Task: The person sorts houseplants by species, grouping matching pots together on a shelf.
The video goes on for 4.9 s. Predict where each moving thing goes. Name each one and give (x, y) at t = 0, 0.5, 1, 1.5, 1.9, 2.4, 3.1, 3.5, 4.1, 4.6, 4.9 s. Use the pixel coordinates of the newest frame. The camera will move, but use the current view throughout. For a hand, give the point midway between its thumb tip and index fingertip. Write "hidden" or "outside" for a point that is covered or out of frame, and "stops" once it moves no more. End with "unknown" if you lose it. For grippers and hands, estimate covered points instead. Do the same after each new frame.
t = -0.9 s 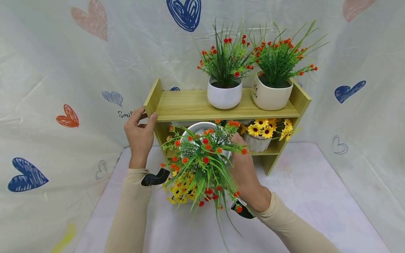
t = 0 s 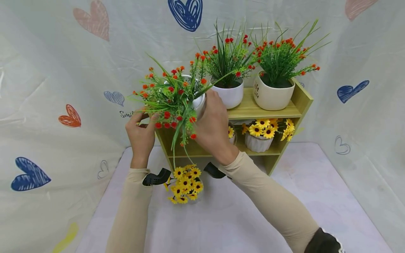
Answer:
red-flowered plant in white ridged pot: (182, 98) (174, 88) (176, 82) stops
yellow daisies in small white pot: (185, 185) (185, 185) (185, 185) (185, 185) (185, 185) (185, 185) (186, 184) (187, 187) (190, 184) (191, 173) (188, 164)
right hand: (194, 105) (178, 95) (177, 90) (189, 118) (214, 162) (203, 189) (187, 190) (189, 191) (194, 186) (195, 175) (192, 165)

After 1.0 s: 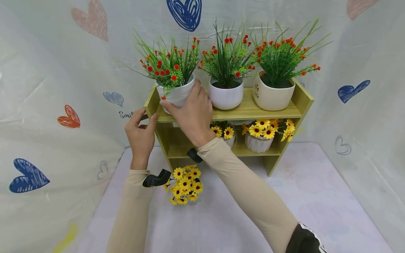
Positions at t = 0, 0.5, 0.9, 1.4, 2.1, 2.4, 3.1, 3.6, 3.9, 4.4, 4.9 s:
yellow daisies in small white pot: (185, 186) (185, 186) (185, 186) (185, 186) (186, 185) (187, 188) (189, 185) (190, 175) (187, 165) (180, 145) (180, 138)
right hand: (176, 90) (188, 119) (213, 163) (203, 189) (187, 191) (189, 191) (194, 186) (195, 176) (192, 166) (185, 149) (183, 143)

